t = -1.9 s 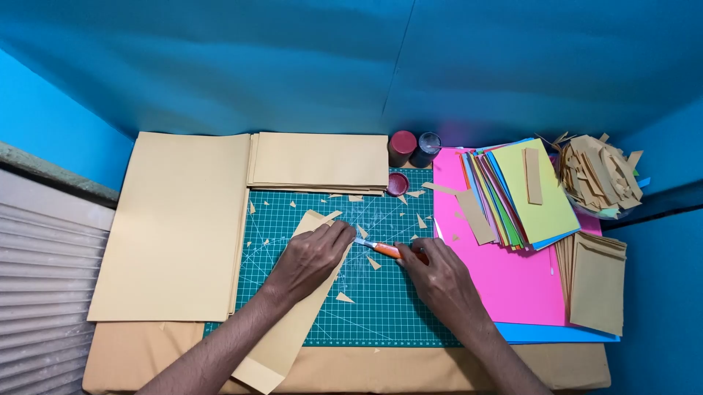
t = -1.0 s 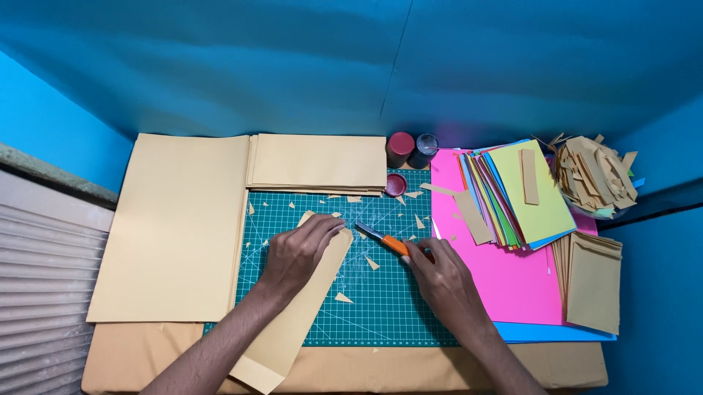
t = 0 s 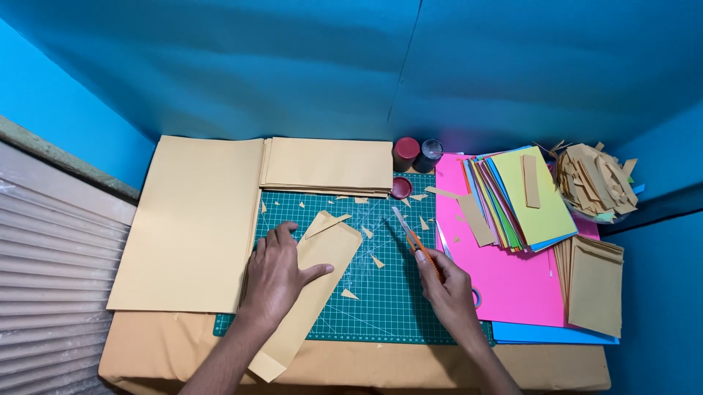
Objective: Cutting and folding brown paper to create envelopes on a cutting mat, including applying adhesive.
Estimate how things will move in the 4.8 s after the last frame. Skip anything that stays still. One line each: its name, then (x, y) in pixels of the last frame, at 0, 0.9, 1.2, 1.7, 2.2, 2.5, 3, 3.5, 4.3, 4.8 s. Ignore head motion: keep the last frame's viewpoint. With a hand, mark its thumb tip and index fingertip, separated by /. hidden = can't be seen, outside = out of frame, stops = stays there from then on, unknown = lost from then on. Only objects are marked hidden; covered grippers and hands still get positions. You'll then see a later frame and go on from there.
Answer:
brown paper envelope: (305, 296) (312, 240) (317, 219) (353, 239) (352, 273) (352, 273) (352, 273) (356, 276) stops
orange utility knife: (415, 241) (469, 230) (472, 236) stops
thin brown paper strip: (327, 226) (281, 164) (280, 176) (277, 194) stops
left hand: (333, 269)/(292, 228) (290, 213)/(291, 208) (286, 220)/(276, 212) (276, 234)/(239, 208) (317, 253)/(311, 220) (353, 207)/(353, 185) (345, 202)/(347, 192) (345, 201)/(351, 196) (352, 209)/(358, 205) (354, 219)/(343, 183)
right hand: (419, 259)/(406, 254) (461, 242)/(476, 227) (393, 252)/(411, 220) (420, 232)/(429, 213) (393, 216)/(392, 204) (380, 210)/(382, 193) (380, 208)/(382, 188) (382, 209)/(384, 187) (380, 213)/(380, 199) (380, 213)/(391, 187)

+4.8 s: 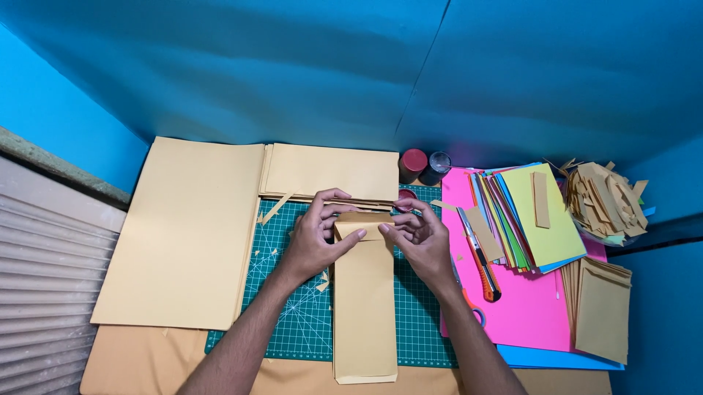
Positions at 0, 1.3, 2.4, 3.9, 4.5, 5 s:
brown paper envelope: (364, 296) (372, 297) (370, 294) (366, 301) (351, 302) (343, 304)
left hand: (359, 236)/(349, 197) (356, 228)/(355, 207) (349, 222)/(350, 217) (349, 232)/(348, 228) (343, 231)/(339, 226) (357, 262)/(357, 232)
right hand: (385, 229)/(397, 202) (380, 229)/(381, 215) (382, 228)/(385, 218) (381, 232)/(375, 230) (430, 215)/(438, 204) (474, 264)/(485, 243)

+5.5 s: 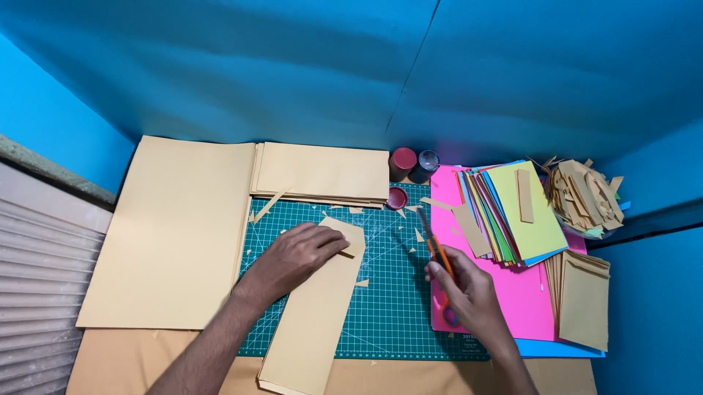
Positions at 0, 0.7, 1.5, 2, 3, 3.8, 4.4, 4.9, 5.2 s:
orange utility knife: (437, 251) (391, 265) (395, 256) (401, 248) (396, 251) (392, 245) (387, 241) (381, 239) (379, 238)
left hand: (323, 258)/(346, 243) (328, 252)/(346, 240) (344, 268)/(356, 260) (343, 268)/(356, 260) (342, 264)/(351, 248) (343, 265)/(351, 256) stops
right hand: (435, 270)/(428, 249) (400, 281)/(390, 252) (408, 265)/(392, 252) (419, 258)/(399, 247) (407, 267)/(389, 240) (407, 250)/(383, 241) (403, 247)/(378, 238) stops

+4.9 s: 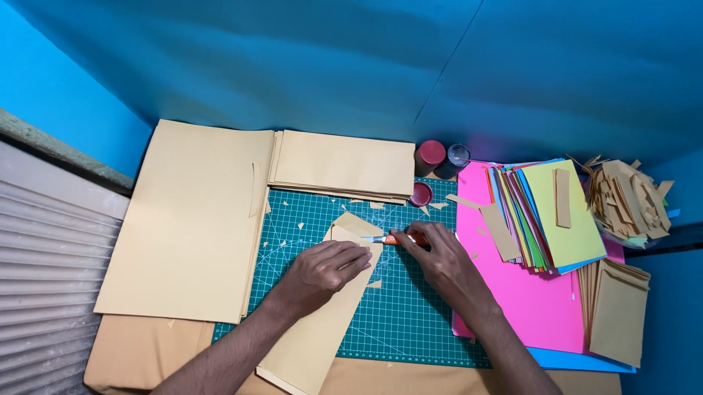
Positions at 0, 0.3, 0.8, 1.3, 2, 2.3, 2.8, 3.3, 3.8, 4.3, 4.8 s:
orange utility knife: (401, 239) (398, 238) (392, 234) (390, 233) (383, 229) (383, 229) (386, 229) (382, 228) (378, 226) stops
left hand: (359, 266)/(370, 260) (358, 267)/(369, 260) (360, 266)/(368, 260) (364, 264)/(359, 249) (361, 263)/(359, 249) (351, 265)/(360, 252) (353, 260)/(347, 232) (351, 262)/(345, 241) stops
right hand: (421, 246)/(395, 237) (420, 245)/(394, 234) (413, 241)/(388, 232) (409, 239)/(385, 231) (404, 237)/(377, 227) (403, 236)/(376, 226) (407, 236)/(380, 227) (405, 235)/(378, 226) (403, 232)/(374, 223) stops

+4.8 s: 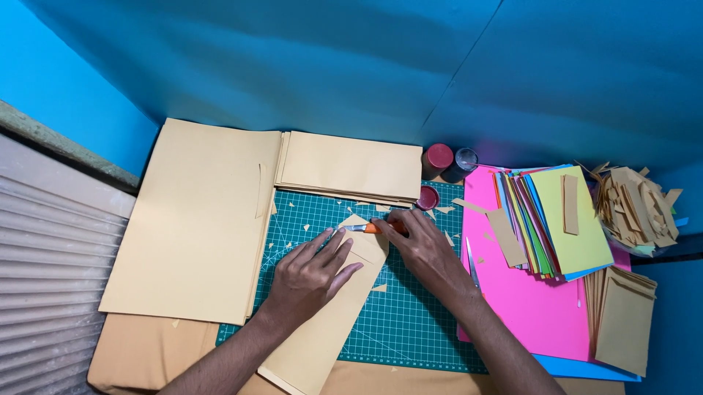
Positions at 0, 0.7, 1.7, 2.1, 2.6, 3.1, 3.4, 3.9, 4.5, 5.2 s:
brown paper envelope: (325, 308) (323, 308) (334, 306) (332, 306) (350, 290) (328, 264) (326, 262) (323, 253) (323, 252) (334, 258)
orange utility knife: (380, 228) (419, 224) (508, 232) (494, 248) (507, 257) stops
short brown paper rectangle: hidden hidden hidden (360, 247) (380, 232) (450, 236) (632, 213) (654, 228) (617, 244) (617, 244)
left hand: (355, 264)/(352, 244) (354, 264)/(358, 249) (370, 303)/(316, 242) (367, 300)/(317, 258) (374, 261)/(352, 240) (342, 232)/(328, 209) (344, 235)/(327, 209) (334, 226)/(316, 200) (326, 220)/(305, 196) (337, 232)/(323, 204)
right hand: (404, 236)/(377, 226) (429, 234)/(419, 217) (498, 263)/(515, 219) (482, 262)/(494, 226) (395, 245)/(409, 216) (464, 247)/(463, 237) (645, 223)/(653, 213) (642, 218)/(657, 214) (414, 247)/(411, 234) (407, 236)/(414, 220)

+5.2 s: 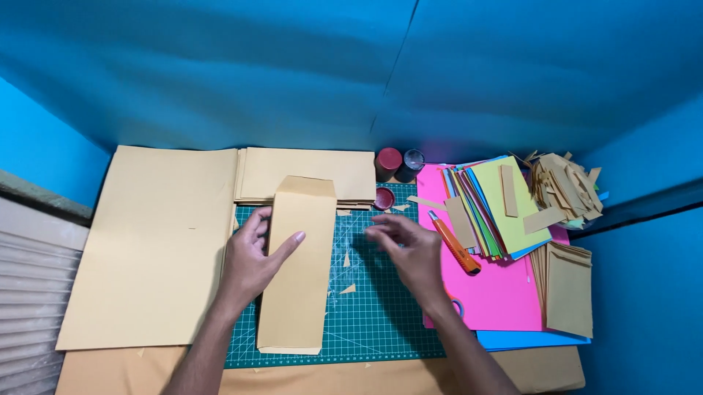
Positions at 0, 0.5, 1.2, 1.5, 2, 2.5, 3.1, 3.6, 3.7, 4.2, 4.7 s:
brown paper envelope: (298, 264) (292, 261) (302, 265) (301, 265) (300, 264) (301, 265) (301, 265) (306, 261) (306, 261) (293, 226) (290, 264)
long brown paper rectangle: (461, 223) (461, 223) (461, 223) (493, 212) (537, 198) (574, 187) (571, 188) stops
left hand: (298, 238)/(282, 214) (294, 233)/(277, 212) (304, 239)/(289, 216) (303, 238)/(289, 215) (302, 236)/(287, 215) (303, 238)/(286, 214) (304, 237)/(288, 215) (304, 234)/(287, 211) (304, 233)/(286, 212) (252, 214)/(200, 195) (356, 281)/(349, 236)
right hand: (365, 235)/(370, 219) (559, 179)/(559, 178) (410, 205)/(412, 199) (441, 210)/(431, 197) (452, 213)/(441, 201) (587, 172)/(592, 167) (552, 178)/(555, 168) (331, 253)/(334, 222) (332, 252)/(331, 229) (354, 241)/(354, 219) (351, 246)/(351, 220)

